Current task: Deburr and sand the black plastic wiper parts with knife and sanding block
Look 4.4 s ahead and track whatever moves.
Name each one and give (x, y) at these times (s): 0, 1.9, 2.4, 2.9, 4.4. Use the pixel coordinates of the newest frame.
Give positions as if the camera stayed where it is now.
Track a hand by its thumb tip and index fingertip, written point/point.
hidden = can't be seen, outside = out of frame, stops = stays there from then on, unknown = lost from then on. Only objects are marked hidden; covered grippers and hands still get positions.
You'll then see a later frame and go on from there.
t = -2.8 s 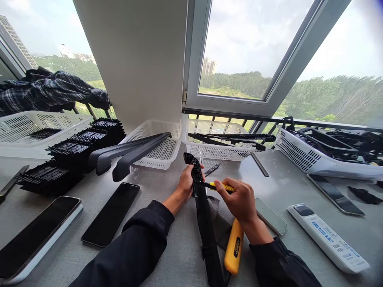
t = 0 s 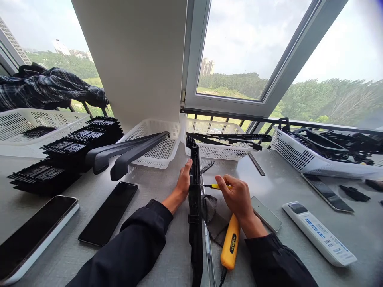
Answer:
long black plastic wiper part: (195, 199) (199, 198) (196, 197) (197, 190) (197, 177)
left hand: (192, 158)/(192, 172) (183, 159)/(190, 166) (188, 158)/(190, 169) (197, 161)/(195, 178) (195, 159)/(193, 175)
right hand: (216, 177)/(224, 191) (209, 180)/(220, 197) (208, 182)/(220, 197) (212, 178)/(222, 190) (210, 181)/(221, 193)

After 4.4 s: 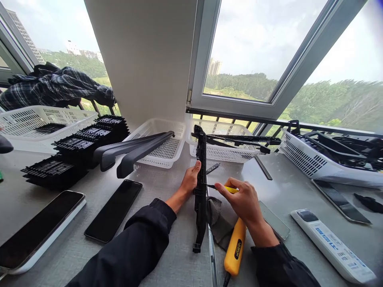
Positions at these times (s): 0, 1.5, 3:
long black plastic wiper part: (202, 177) (207, 165) (207, 168)
left hand: (201, 159)/(197, 175) (210, 164)/(208, 174) (206, 162)/(202, 177)
right hand: (215, 182)/(226, 194) (223, 177)/(229, 189) (220, 179)/(228, 189)

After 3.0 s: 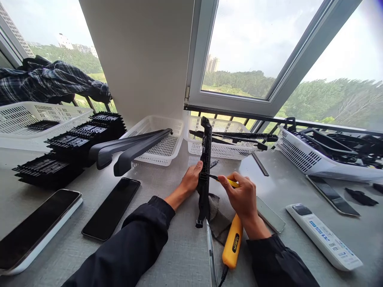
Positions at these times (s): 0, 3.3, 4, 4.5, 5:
long black plastic wiper part: (205, 166) (202, 151) (197, 149) stops
yellow utility knife: (226, 182) (222, 185) stops
left hand: (204, 160)/(200, 175) (197, 156)/(199, 172) (192, 155)/(195, 169) stops
right hand: (218, 177)/(226, 186) (211, 180)/(225, 191) (210, 182)/(224, 192) (209, 184)/(222, 192) (210, 181)/(223, 192)

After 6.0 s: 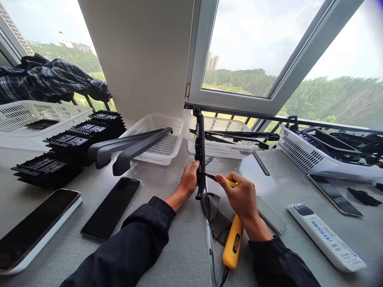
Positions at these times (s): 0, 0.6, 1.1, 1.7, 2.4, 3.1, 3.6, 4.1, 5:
yellow utility knife: (224, 181) (229, 181) (225, 186) (226, 184) (227, 188) (228, 188) stops
right hand: (217, 175)/(227, 188) (222, 173)/(230, 188) (216, 179)/(227, 192) (216, 179)/(227, 191) (221, 180)/(230, 192) (222, 180)/(232, 192) (223, 178)/(233, 191) (228, 175)/(236, 190) (228, 174)/(236, 190)

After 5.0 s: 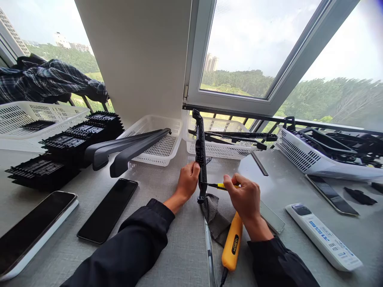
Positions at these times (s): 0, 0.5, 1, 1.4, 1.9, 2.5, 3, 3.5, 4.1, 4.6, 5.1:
long black plastic wiper part: (201, 155) (217, 165) (212, 161) (213, 162) (214, 163) (215, 164) (217, 167) (211, 161) (204, 154) (202, 153) (199, 153)
yellow utility knife: (228, 187) (235, 181) (234, 181) (234, 180) (235, 179) (234, 180) (233, 179) (231, 181) (228, 179) (226, 179) (229, 178)
left hand: (198, 162)/(196, 174) (209, 171)/(204, 182) (206, 167)/(202, 179) (208, 169)/(204, 181) (208, 170)/(204, 181) (208, 170)/(204, 182) (211, 174)/(206, 185) (206, 168)/(204, 180) (210, 169)/(208, 173) (208, 167)/(206, 173) (207, 165)/(204, 170)
right hand: (226, 175)/(235, 191) (237, 171)/(243, 187) (235, 171)/(240, 186) (235, 169)/(242, 186) (237, 169)/(244, 186) (235, 169)/(244, 186) (236, 168)/(244, 186) (234, 168)/(241, 186) (220, 176)/(224, 186) (220, 175)/(223, 186) (223, 173)/(224, 183)

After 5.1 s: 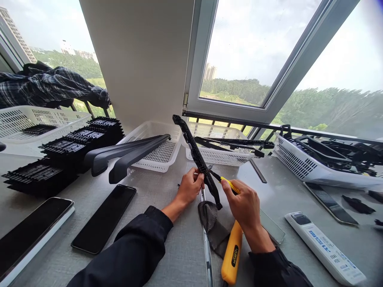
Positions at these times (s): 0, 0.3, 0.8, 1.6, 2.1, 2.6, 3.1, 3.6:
long black plastic wiper part: (198, 159) (198, 160) (198, 160) (198, 159) (196, 157) (191, 155) (193, 155) (197, 160)
yellow utility knife: (229, 185) (226, 184) (226, 184) (225, 185) (224, 185) (221, 188) (224, 186) (227, 186)
right hand: (222, 179)/(224, 190) (219, 180)/(218, 183) (219, 180)/(219, 182) (219, 181)/(219, 183) (218, 181)/(217, 185) (213, 184)/(212, 189) (216, 183)/(214, 186) (220, 182)/(217, 187)

